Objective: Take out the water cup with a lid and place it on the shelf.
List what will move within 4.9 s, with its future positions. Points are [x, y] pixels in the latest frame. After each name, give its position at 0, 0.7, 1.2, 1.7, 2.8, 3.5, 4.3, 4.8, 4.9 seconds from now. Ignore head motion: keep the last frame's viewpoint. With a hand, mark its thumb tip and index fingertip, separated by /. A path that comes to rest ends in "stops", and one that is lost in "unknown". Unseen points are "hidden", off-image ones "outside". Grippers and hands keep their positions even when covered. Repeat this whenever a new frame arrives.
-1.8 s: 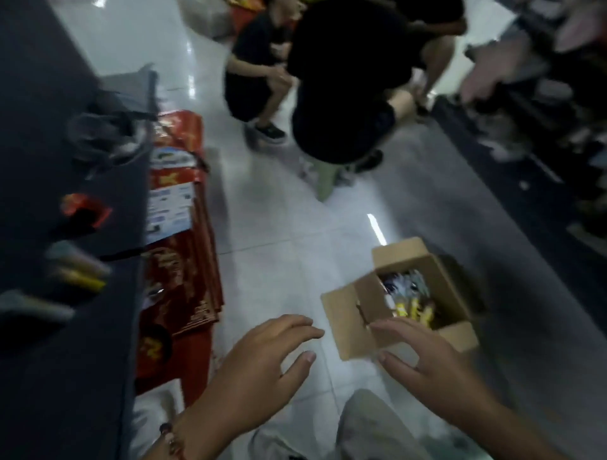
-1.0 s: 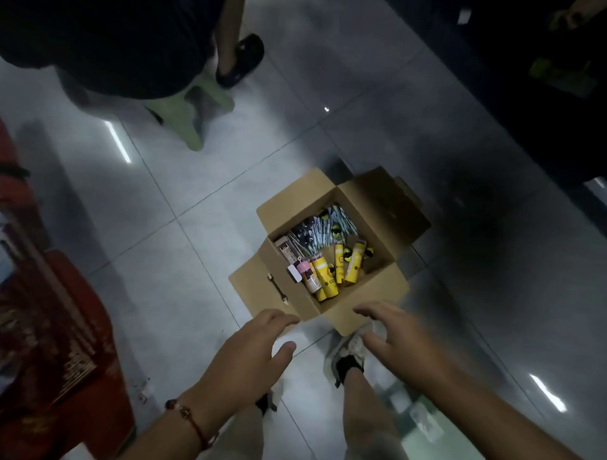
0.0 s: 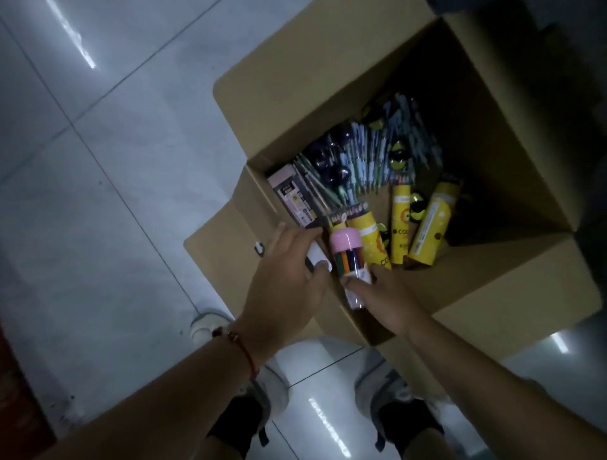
pink-lidded clear bottle: [350, 265] [270, 267] [232, 324] hidden hidden hidden hidden hidden hidden
wide yellow pencil tube: [370, 239] [368, 234] [381, 278] hidden hidden hidden hidden hidden hidden
left hand: [321, 262]/[321, 230] [288, 259]/[284, 260] [253, 307]/[249, 294] unknown
right hand: [343, 279]/[347, 283] [354, 244]/[376, 225] [353, 271]/[382, 261] unknown

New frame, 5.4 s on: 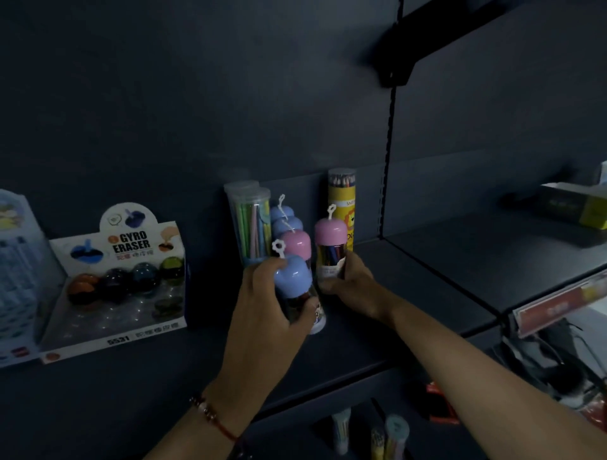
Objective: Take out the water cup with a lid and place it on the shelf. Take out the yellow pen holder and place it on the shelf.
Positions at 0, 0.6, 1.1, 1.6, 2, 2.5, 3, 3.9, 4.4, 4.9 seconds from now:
pink-lidded clear bottle: [331, 253] [312, 228] [313, 213] stops
blue-lidded clear bottle: [300, 292] [293, 296] [311, 295] [327, 250] [318, 243] stops
left hand: [315, 302]/[287, 261] [308, 302]/[285, 261] [318, 310]/[295, 258] [319, 316]/[306, 256] [313, 316]/[305, 265] [489, 447]/[492, 414] unknown
right hand: [316, 283]/[327, 258] [303, 260]/[319, 240] [313, 345]/[317, 296] [327, 279]/[323, 253] [322, 266]/[317, 239] [501, 429]/[468, 383] unknown

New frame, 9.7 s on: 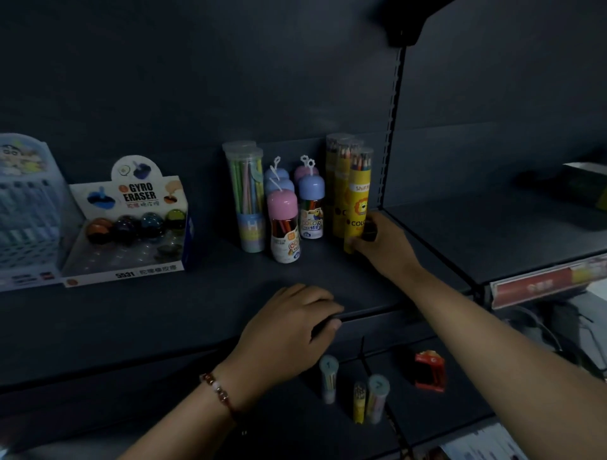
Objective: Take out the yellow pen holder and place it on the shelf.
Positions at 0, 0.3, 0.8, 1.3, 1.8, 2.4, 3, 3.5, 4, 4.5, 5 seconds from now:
yellow lion pencil tube: hidden hidden hidden hidden hidden outside hidden hidden hidden outside [413, 265]
left hand: [337, 318]/[341, 307] [335, 320]/[340, 307] [349, 432]/[370, 412] unknown
right hand: [348, 240]/[353, 220] [349, 236]/[352, 217] [409, 439]/[408, 389] unknown

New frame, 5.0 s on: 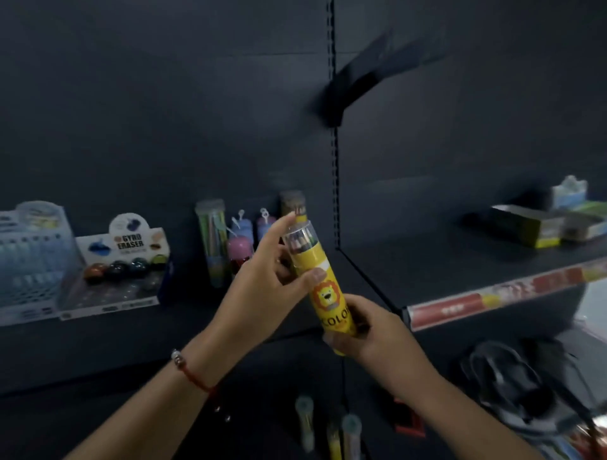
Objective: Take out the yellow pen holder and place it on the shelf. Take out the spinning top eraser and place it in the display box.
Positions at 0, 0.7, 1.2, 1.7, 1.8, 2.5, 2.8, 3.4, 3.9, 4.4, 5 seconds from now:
yellow lion pencil tube: [322, 287] [303, 245] [303, 252] stops
left hand: [322, 274]/[299, 213] [307, 256]/[293, 232] [302, 291]/[304, 271] outside outside unknown
right hand: [323, 339]/[325, 305] [299, 280]/[300, 265] [310, 290]/[309, 267] outside outside unknown

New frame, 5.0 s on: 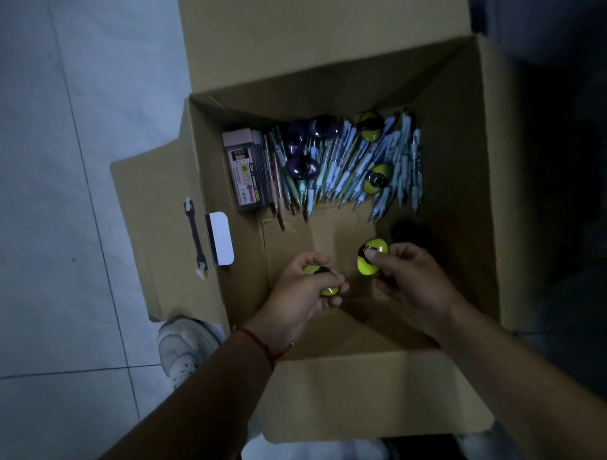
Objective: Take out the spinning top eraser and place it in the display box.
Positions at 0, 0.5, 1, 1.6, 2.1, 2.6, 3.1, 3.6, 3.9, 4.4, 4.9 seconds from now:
yellow-black spinning top eraser: [322, 280] [374, 371] hidden hidden hidden hidden hidden hidden hidden hidden hidden
yellow-black spinning top eraser: [373, 256] [522, 318] hidden hidden hidden hidden hidden hidden hidden hidden hidden
left hand: [340, 281]/[327, 262] [492, 381]/[511, 425] unknown
right hand: [365, 251]/[385, 254] [532, 357]/[501, 295] unknown

